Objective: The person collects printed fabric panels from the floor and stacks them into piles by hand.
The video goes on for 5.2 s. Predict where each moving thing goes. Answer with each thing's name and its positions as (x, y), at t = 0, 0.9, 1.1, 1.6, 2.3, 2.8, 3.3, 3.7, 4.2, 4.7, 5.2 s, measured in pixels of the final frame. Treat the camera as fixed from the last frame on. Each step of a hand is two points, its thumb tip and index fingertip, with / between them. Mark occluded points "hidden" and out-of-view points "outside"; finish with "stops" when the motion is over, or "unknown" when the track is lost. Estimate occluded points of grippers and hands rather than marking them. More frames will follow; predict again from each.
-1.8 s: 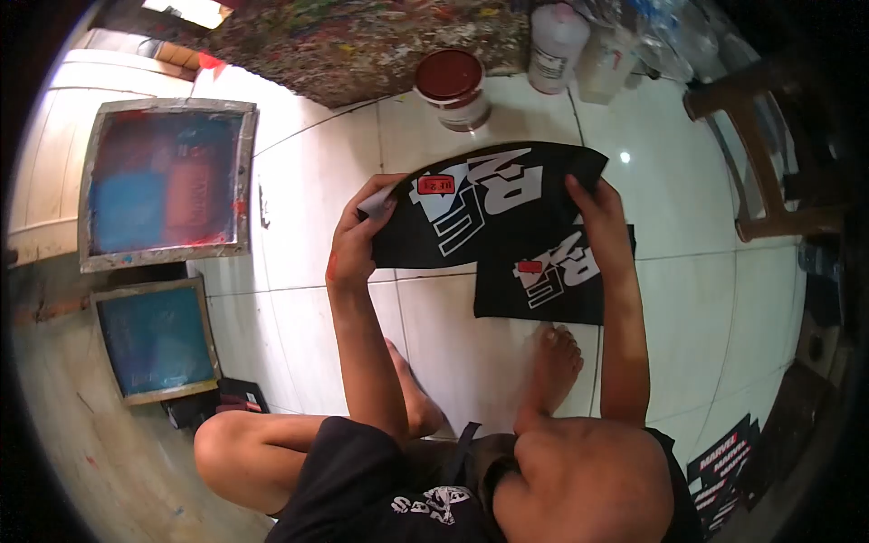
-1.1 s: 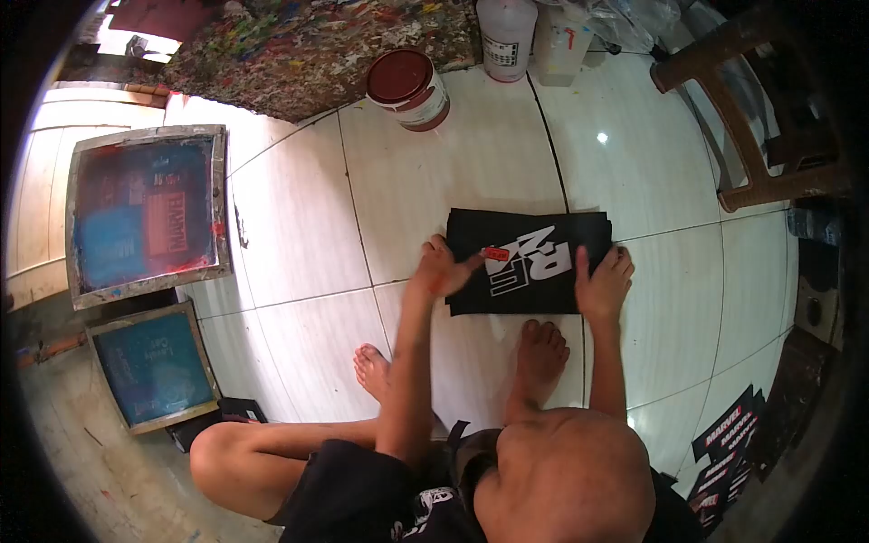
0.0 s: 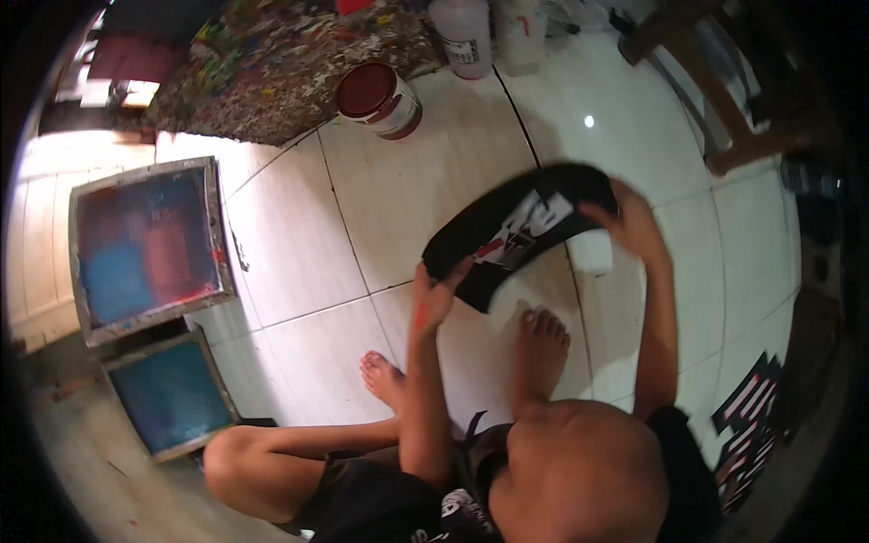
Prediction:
stack of black REZA panels: (521, 228) (534, 222) (534, 221) (530, 181) (572, 226) (604, 219) (349, 310) (352, 376) (330, 381) (325, 424) (318, 413)
left hand: (473, 258)/(466, 238) (507, 241)/(512, 238) (520, 250)/(509, 235) (570, 265)/(541, 222) (586, 272)/(560, 202) (591, 290)/(554, 215) (318, 411)/(306, 380) (344, 429)/(331, 419) (333, 439)/(333, 429) (330, 460)/(341, 452) (299, 525)/(299, 522)
right hand: (582, 210)/(590, 191) (568, 270)/(561, 267) (571, 269)/(563, 255) (569, 278)/(595, 233) (604, 262)/(633, 143) (624, 200)/(613, 162) (339, 226)/(321, 201) (387, 356)/(354, 360) (315, 369)/(319, 360) (298, 430)/(306, 410) (256, 411)/(263, 394)

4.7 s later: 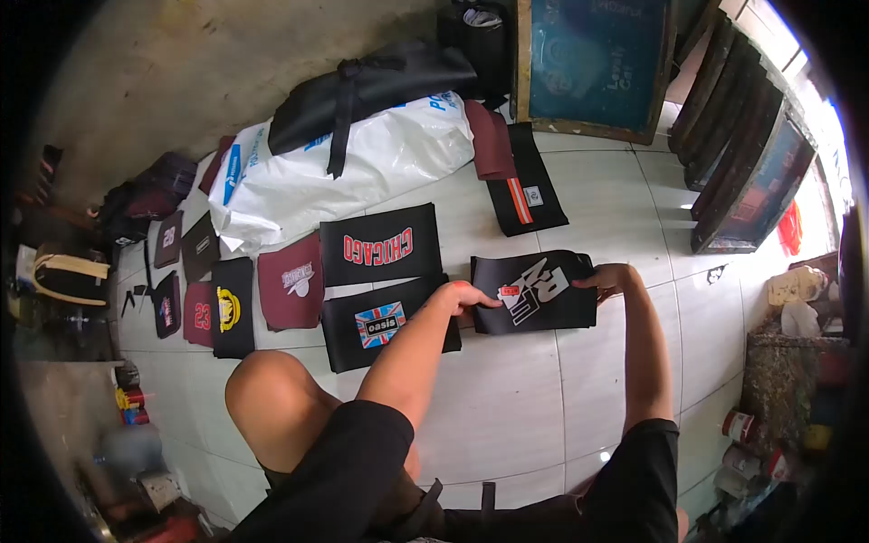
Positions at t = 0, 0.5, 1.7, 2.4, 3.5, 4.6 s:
stack of maroon round-logo panels: (216, 163) (216, 163) (212, 173) (222, 166) (146, 197) (585, 390)
left hand: (502, 303)/(492, 305) (348, 189)/(353, 191) (209, 356)/(204, 366) (209, 356)/(203, 367) (212, 357)/(205, 368) (572, 371)/(582, 344)
right hand: (573, 283)/(584, 296) (592, 213)/(603, 230) (223, 177)/(227, 178) (228, 173)/(238, 174) (167, 192)/(170, 187) (590, 400)/(600, 380)

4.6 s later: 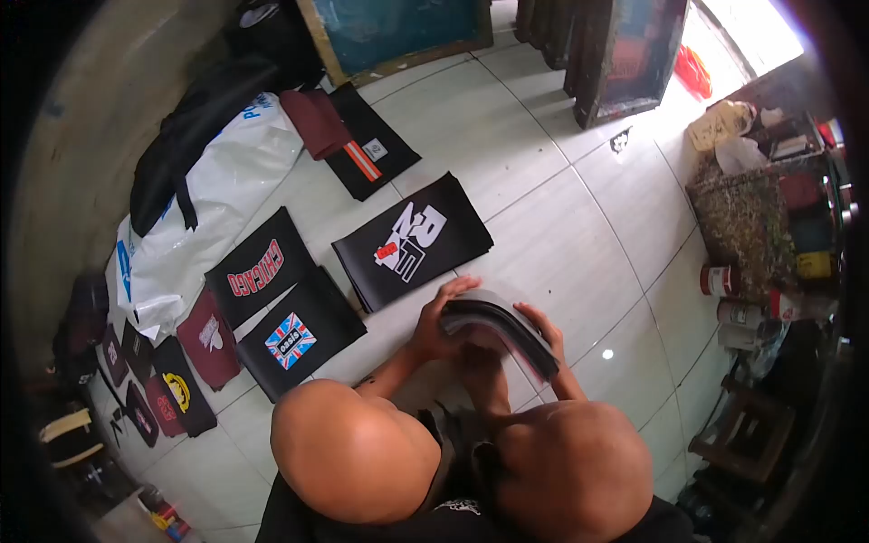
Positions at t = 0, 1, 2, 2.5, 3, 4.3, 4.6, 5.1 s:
stack of maroon round-logo panels: (500, 330) (499, 287) (407, 241) stops
maroon panel with white hat print: (314, 122) (314, 122) (314, 122) (314, 122) (305, 112) (230, 346) (201, 348) (215, 339)
left hand: (477, 315)/(472, 281) (456, 307)/(452, 281) (371, 245)/(374, 243) (341, 266)/(335, 263) (305, 346)/(305, 343) (204, 380)/(216, 364) (196, 371)/(200, 361) (211, 408)/(213, 406)
right hand: (521, 335)/(523, 308) (524, 297)/(522, 277) (427, 224)/(441, 226) (427, 175)/(441, 173) (310, 144)/(322, 122) (290, 354)/(266, 341) (322, 316)/(312, 300) (278, 316)/(277, 301)

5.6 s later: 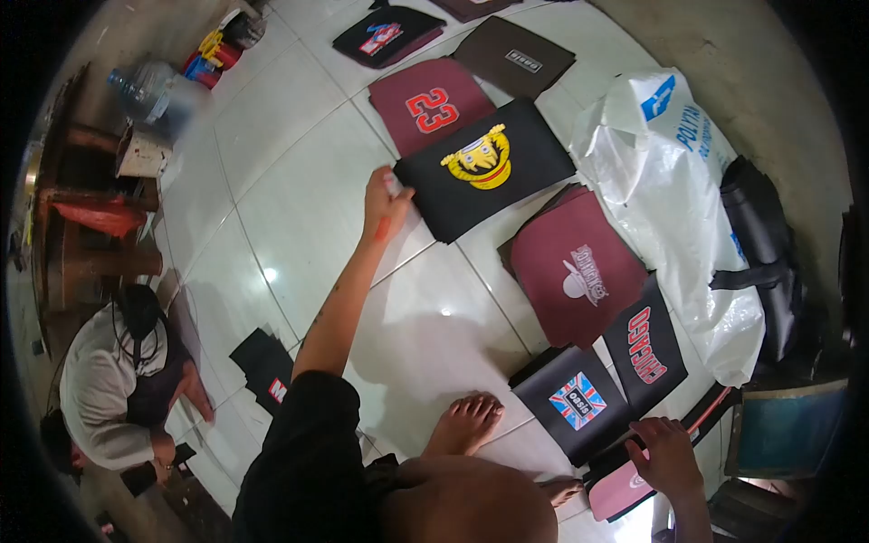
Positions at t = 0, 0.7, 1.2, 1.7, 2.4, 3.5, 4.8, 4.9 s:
stack of maroon number 23 panels: (429, 105) (431, 104) (434, 99) (433, 100) (434, 97) (638, 381) (553, 541) (558, 537)
left hand: (401, 188)/(388, 168) (412, 112)/(397, 110) (418, 108)/(413, 102) (415, 107)/(398, 107) (411, 98)/(406, 93) (596, 355)/(598, 326) (552, 518)/(568, 519) (552, 515)/(570, 515)
right hand: (631, 447)/(637, 428) (623, 451)/(627, 436) (658, 396)/(666, 389) (662, 399)/(665, 389) (682, 429)/(686, 418) (585, 541)/(601, 516) (529, 538)/(546, 536) (534, 537)/(553, 536)

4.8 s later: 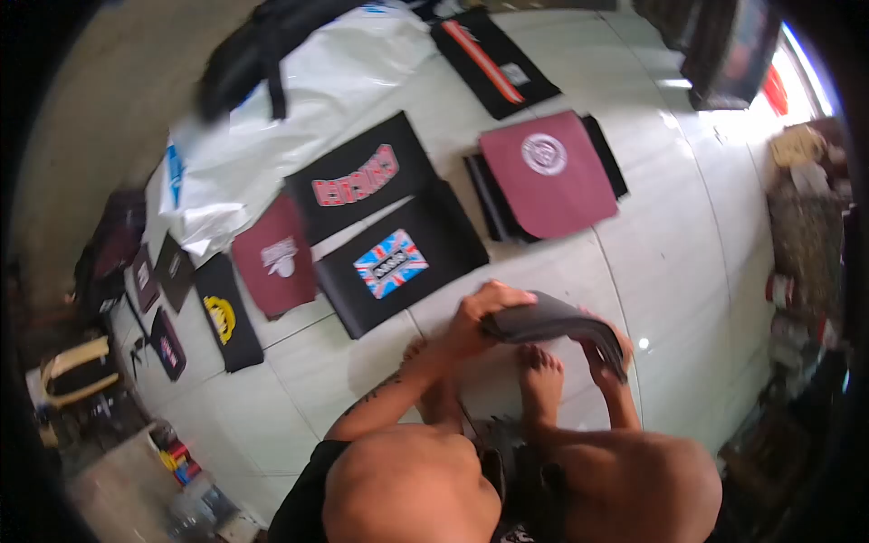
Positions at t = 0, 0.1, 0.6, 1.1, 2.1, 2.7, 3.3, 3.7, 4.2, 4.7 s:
stack of maroon number 23 panels: (558, 327) (554, 319) (552, 308) (579, 312) (559, 312) (559, 312) (578, 309) (579, 309) (579, 315) (572, 313)
black CHICAGO panel stack: (357, 178) (357, 178) (357, 178) (357, 178) (356, 179) (377, 159) stops
left hand: (520, 321)/(530, 298) (522, 317)/(527, 293) (504, 307)/(518, 286) (540, 311)/(540, 302) (337, 235)/(326, 229) (513, 336)/(503, 320) (551, 336)/(521, 315) (558, 334)/(528, 308) (550, 333)/(528, 305) (540, 332)/(517, 306)
right hand: (579, 336)/(585, 313) (578, 331)/(588, 304) (576, 328)/(580, 299) (610, 312)/(613, 293) (401, 150)/(423, 133) (427, 120)/(443, 110) (617, 305)/(631, 307) (608, 301)/(625, 306) (610, 308)/(612, 311) (605, 314)/(613, 311)

